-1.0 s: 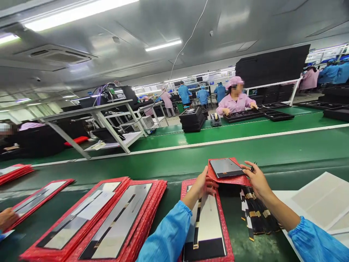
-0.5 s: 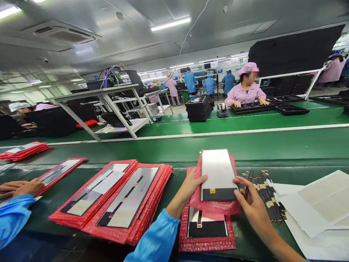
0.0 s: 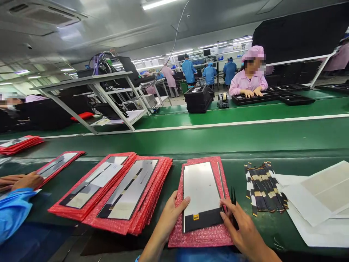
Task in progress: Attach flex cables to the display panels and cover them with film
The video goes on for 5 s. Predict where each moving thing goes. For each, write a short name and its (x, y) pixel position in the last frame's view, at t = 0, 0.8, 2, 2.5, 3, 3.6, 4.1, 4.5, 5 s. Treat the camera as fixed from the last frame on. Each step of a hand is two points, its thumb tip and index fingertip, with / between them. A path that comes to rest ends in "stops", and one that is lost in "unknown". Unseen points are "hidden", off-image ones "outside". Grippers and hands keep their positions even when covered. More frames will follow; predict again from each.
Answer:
silver-backed display panel: (202, 195) (202, 192) (204, 187) stops
red bubble wrap sleeve: (202, 205) (202, 200) (205, 194) stops
black tweezers: (233, 204) (286, 189) (270, 190) (269, 188) (242, 181) (209, 173) (210, 179) (209, 183) (203, 188)
black flex cable: hidden hidden hidden hidden hidden (205, 173) (206, 176) (205, 179) (199, 182)
left hand: (188, 200)/(188, 193) (191, 194)/(202, 200) (182, 216)/(178, 207) (184, 215)/(182, 208) (197, 220)/(196, 202) (198, 220)/(198, 204) (197, 221)/(200, 209) (197, 220)/(199, 210) (194, 220)/(192, 202)
right hand: (223, 218)/(221, 202) (278, 191)/(280, 173) (264, 197)/(276, 201) (263, 195)/(274, 199) unknown

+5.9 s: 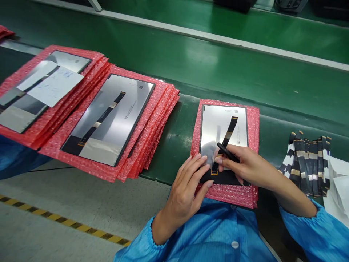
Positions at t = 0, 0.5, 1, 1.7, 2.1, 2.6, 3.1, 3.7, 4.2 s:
black tweezers: (228, 153) (229, 153) (229, 153) (227, 153) (226, 153) (227, 153) (229, 151) (256, 163) outside
black flex cable: (225, 143) (226, 143) (225, 143) (224, 143) (224, 143) (222, 144) (222, 144) (238, 145) (238, 145)
left hand: (210, 183)/(211, 167) (211, 183)/(211, 167) (210, 183)/(211, 167) (209, 183)/(218, 172) (212, 188)/(216, 178) (216, 190)/(216, 175) (216, 191)/(215, 173) (208, 192)/(218, 178) (221, 187)/(245, 189)
right hand: (217, 162)/(216, 163) (218, 162)/(216, 163) (219, 163)/(216, 165) (218, 162)/(217, 166) (217, 162)/(216, 165) (218, 163)/(219, 166) (220, 160)/(222, 158) (249, 167)/(249, 174) outside

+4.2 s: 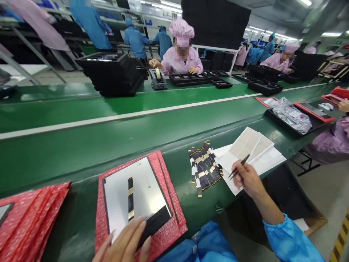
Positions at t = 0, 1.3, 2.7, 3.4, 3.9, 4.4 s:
black tweezers: (239, 167) (256, 152) (259, 157) (273, 189) (220, 199) (194, 191)
gray film strip: hidden (237, 162) (238, 162) (229, 175) (185, 200) (162, 213)
white film backing sheet: (240, 149) (240, 149) (240, 149) (241, 154) (238, 158) (238, 158)
left hand: (147, 243)/(153, 225) (227, 158)/(236, 155) (228, 157)/(238, 155) (212, 159)/(219, 152) (176, 209)/(173, 214) (147, 230)/(147, 247)
right hand: (238, 166)/(233, 171) (249, 154)/(250, 156) (251, 159)/(250, 161) (255, 187)/(254, 187) (204, 205)/(204, 201) (181, 199)/(184, 204)

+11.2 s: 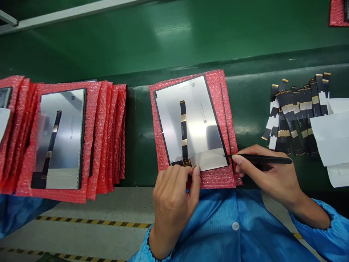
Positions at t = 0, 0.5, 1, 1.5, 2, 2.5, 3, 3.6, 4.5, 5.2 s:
black tweezers: (261, 159) (260, 159) (261, 159) (261, 159) (259, 159) (259, 159) (264, 155) (281, 162) (246, 174) (245, 171)
left hand: (198, 172)/(193, 179) (198, 172)/(192, 179) (194, 172)/(192, 180) (194, 171)/(190, 179) (218, 181)/(222, 168) (224, 183)/(227, 167) (227, 183)/(229, 165) (225, 181)/(224, 155) (201, 184)/(206, 166) (192, 188)/(188, 164)
right hand: (236, 158)/(233, 159) (235, 159)/(234, 160) (236, 159)/(233, 159) (236, 158)/(234, 160) (235, 160)/(234, 161) (236, 159)/(234, 159) (241, 155)/(239, 149) (253, 155)/(252, 135) (232, 169)/(223, 162) (233, 171)/(223, 163)

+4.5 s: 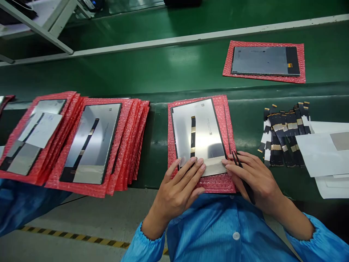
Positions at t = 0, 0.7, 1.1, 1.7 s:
black tweezers: (244, 178) (243, 177) (228, 178) (235, 179)
left hand: (204, 188)/(209, 171) (196, 193)/(194, 169) (203, 189)/(207, 169) (173, 143)/(173, 139)
right hand: (232, 176)/(224, 166) (233, 178)/(224, 168) (228, 180)/(211, 169) (229, 181)/(216, 172)

